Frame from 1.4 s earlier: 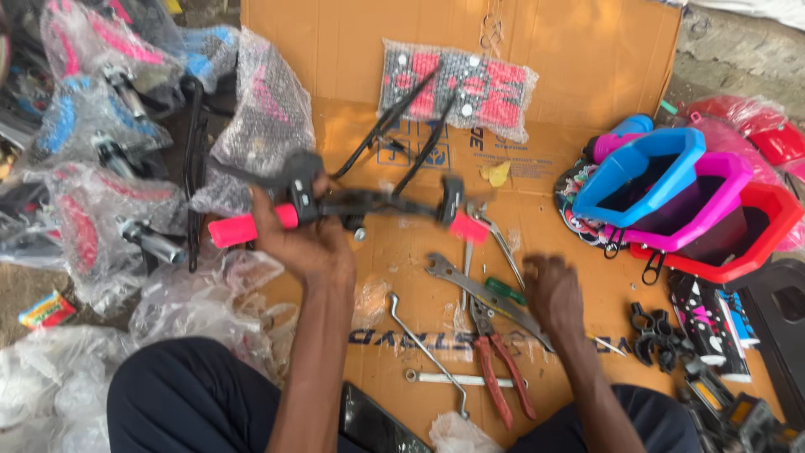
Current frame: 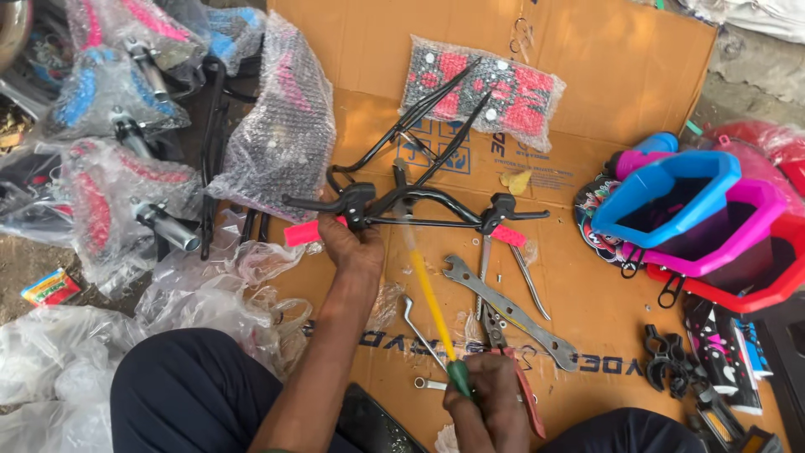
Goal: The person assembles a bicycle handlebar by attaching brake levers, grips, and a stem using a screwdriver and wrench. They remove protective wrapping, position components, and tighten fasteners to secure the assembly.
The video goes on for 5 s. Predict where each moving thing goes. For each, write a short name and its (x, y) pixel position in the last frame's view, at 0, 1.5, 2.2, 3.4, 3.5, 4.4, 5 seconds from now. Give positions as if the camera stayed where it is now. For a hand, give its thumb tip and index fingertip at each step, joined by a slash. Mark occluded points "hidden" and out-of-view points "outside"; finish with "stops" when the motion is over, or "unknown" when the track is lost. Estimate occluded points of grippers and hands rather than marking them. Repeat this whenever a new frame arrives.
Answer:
yellow screwdriver with green handle: (435, 312) (405, 317) stops
left hand: (324, 197)/(338, 193) (338, 200)/(350, 201) (343, 202)/(352, 200) (330, 202)/(353, 205) (330, 202)/(353, 205) (340, 200)/(349, 206) (338, 193)/(351, 199)
right hand: (452, 388)/(467, 360) (429, 351)/(416, 345) (408, 360)/(421, 345) (412, 360)/(427, 331) (412, 359)/(427, 331) (427, 357)/(417, 354) (409, 368)/(424, 334)

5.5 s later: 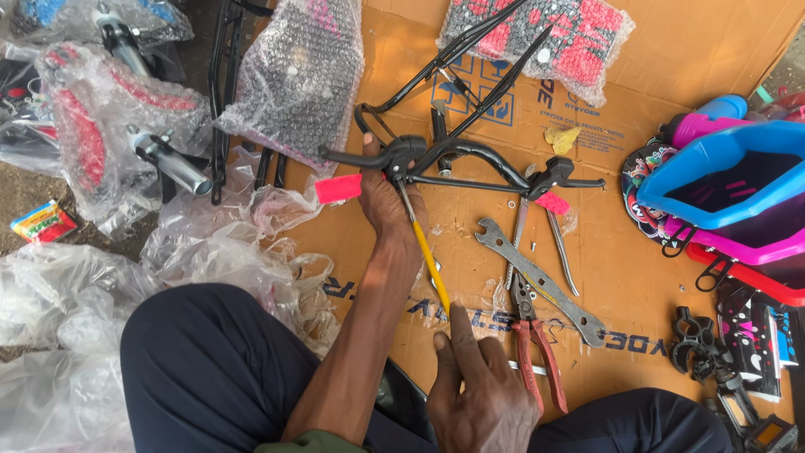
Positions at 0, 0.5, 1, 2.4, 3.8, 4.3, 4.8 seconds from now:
black handlebar with pink grips and brake levers: (465, 162) (461, 162) (459, 167) (420, 178) stops
yellow screwdriver with green handle: (439, 284) (431, 287) (440, 296) (563, 301) (552, 293) (537, 301) (540, 297)
left hand: (366, 142)/(379, 150) (358, 147)/(371, 152) (347, 150)/(368, 143) (513, 204)/(499, 154) (511, 205)/(492, 185) (519, 207)/(495, 186) (517, 210)/(500, 185)
right hand: (443, 344)/(460, 308) (454, 333)/(439, 328) (479, 334)/(459, 332) (571, 354)/(587, 325) (558, 350)/(576, 321) (553, 333)/(543, 325) (548, 334)/(544, 330)

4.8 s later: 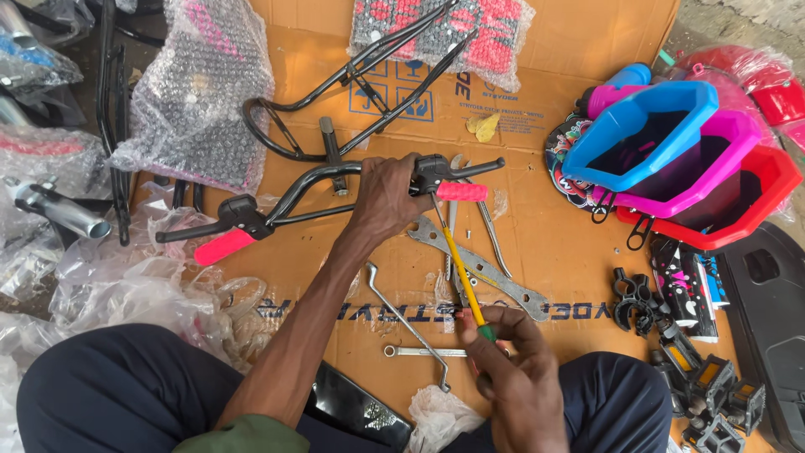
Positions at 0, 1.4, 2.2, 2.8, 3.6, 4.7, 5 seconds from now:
yellow screwdriver with green handle: (467, 287) (466, 289) (465, 289) (454, 291) (451, 282) stops
right hand: (476, 324)/(475, 319) (487, 321)/(467, 314) (472, 326)/(460, 313) (477, 328)/(448, 319) (459, 329)/(473, 316) (456, 334)/(474, 310) (452, 335)/(470, 310)

